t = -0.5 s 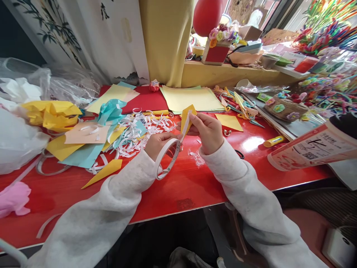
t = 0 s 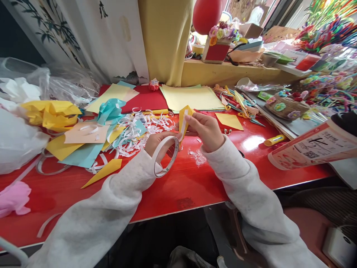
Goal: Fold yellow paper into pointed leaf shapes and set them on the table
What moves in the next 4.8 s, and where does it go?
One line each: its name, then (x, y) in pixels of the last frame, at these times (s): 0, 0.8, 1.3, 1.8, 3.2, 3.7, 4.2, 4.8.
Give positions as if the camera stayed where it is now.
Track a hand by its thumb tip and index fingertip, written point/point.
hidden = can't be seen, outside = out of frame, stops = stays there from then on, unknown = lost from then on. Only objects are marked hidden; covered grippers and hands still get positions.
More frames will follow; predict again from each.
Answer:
folded yellow paper leaf: (185, 119) (185, 121) (188, 123) (182, 122) (175, 128) (175, 129) (172, 129) (168, 130)
white tape roll: (166, 156) (170, 160) (171, 161) (181, 163) (174, 171) stops
left hand: (183, 136)/(183, 140) (186, 140)/(185, 145) (189, 143)/(186, 147) (178, 131)/(178, 135) (178, 129)/(177, 131) (179, 130)/(179, 132) (179, 132)/(175, 130) (172, 130)/(169, 133)
right hand: (186, 116)/(183, 120) (185, 119)/(180, 120) (191, 113)/(184, 120) (182, 127)/(175, 117) (179, 126)/(181, 127) (178, 126)/(180, 127) (176, 126)/(176, 124) (168, 146)/(173, 146)

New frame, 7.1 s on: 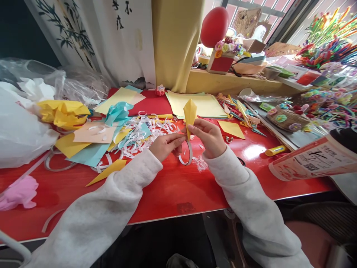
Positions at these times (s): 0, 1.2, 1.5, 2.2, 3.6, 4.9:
folded yellow paper leaf: (190, 115) (186, 116) (203, 131) (182, 137) (184, 146) (178, 153)
white tape roll: (185, 152) (177, 163) (173, 167) (161, 143) (193, 149) (185, 176)
black-handled scissors: (242, 162) (242, 162) (242, 162) (242, 162) (219, 181) (214, 150)
left hand: (186, 139)/(188, 140) (185, 138)/(185, 144) (188, 145)/(189, 148) (172, 126)/(173, 125) (189, 146)/(192, 140) (183, 145)/(185, 134)
right hand: (190, 127)/(187, 125) (192, 123)/(193, 114) (196, 125)/(193, 121) (179, 137)/(180, 131) (233, 204)/(196, 169) (202, 163)/(201, 150)

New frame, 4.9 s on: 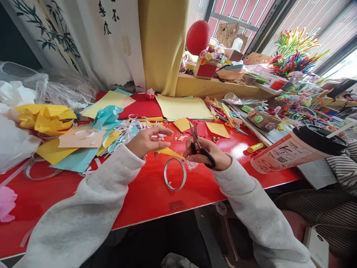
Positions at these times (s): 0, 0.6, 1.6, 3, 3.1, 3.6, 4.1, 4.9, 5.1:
folded yellow paper leaf: (168, 153) (169, 125) (154, 121) (160, 132) (160, 133) (159, 132) (160, 130) stops
white tape roll: (175, 174) (173, 161) stops
black-handled scissors: (199, 148) (187, 144) (178, 167) (185, 162) (185, 162) (185, 161) (181, 164) stops
left hand: (172, 145)/(174, 135) (181, 144)/(179, 143) (173, 135)/(171, 137) (173, 137)/(175, 142) (173, 138)/(175, 142) (172, 137)/(173, 143) (169, 136)/(170, 143) (170, 137)/(168, 144) (170, 137)/(168, 145)
right hand: (190, 161)/(189, 149) (178, 153)/(181, 139) (169, 170)/(167, 168) (175, 162)/(173, 163) (176, 162)/(175, 162) (174, 162)/(177, 166) (171, 165)/(175, 168) (169, 169)/(174, 171) (169, 171)/(173, 171)

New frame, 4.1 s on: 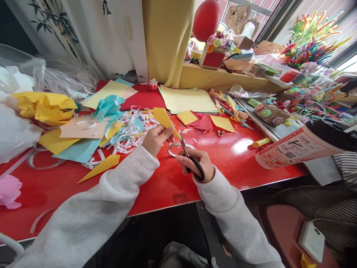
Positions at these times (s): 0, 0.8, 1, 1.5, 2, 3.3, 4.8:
folded yellow paper leaf: (165, 121) (164, 119) (164, 120) (162, 119) hidden (164, 165) (164, 165)
white tape roll: (178, 150) (178, 150) (178, 150) (178, 150) (178, 150) (174, 121) (168, 118)
black-handled scissors: (188, 156) (186, 157) (186, 158) (184, 159) (188, 157) (227, 160) (216, 143)
left hand: (174, 127)/(175, 135) (175, 128)/(173, 136) (175, 128)/(172, 137) (173, 128)/(166, 137) unknown
right hand: (176, 158)/(179, 160) (174, 161)/(178, 164) (173, 163)/(177, 164) (173, 164)/(179, 165) (182, 165)/(189, 148) (220, 161)/(233, 147) (211, 146)/(219, 135)

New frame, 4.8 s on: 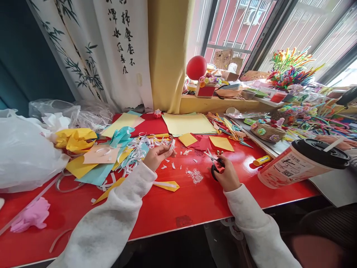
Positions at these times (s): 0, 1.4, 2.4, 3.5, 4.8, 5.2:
white tape roll: (169, 145) (171, 170) (171, 165) (167, 170) (184, 159) (207, 165)
black-handled scissors: (215, 163) (196, 174) (193, 167) hidden (202, 168) (219, 164)
left hand: (174, 151)/(174, 151) (172, 156)/(174, 149) (173, 156)/(176, 147) (167, 146)/(166, 147) (184, 166)/(172, 142) (178, 156)/(174, 152)
right hand: (210, 166)/(218, 155) (189, 179)/(184, 166) (188, 175)/(186, 168) unknown

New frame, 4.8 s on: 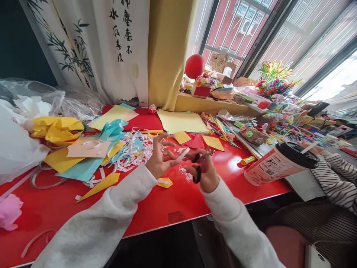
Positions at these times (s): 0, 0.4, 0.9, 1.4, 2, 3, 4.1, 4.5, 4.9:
white tape roll: (181, 156) (202, 163) (225, 170) stops
black-handled scissors: (198, 165) (212, 162) (200, 182) (191, 177) (189, 180) (187, 181) (188, 180) (200, 175) (191, 176)
left hand: (181, 162)/(170, 138) (175, 153)/(170, 149) (175, 157)/(177, 151) (177, 160)/(179, 157) (176, 161)/(176, 156) (176, 162)/(170, 160) (175, 160)/(172, 161) (161, 150)/(160, 153) (165, 183)/(169, 170)
right hand: (188, 166)/(195, 155) (208, 165)/(209, 159) (193, 187)/(190, 173) (184, 183)/(181, 177) (182, 183)/(179, 184) (177, 184)/(175, 181) (178, 184)/(182, 187) (187, 173)/(192, 179) (180, 185)/(184, 170)

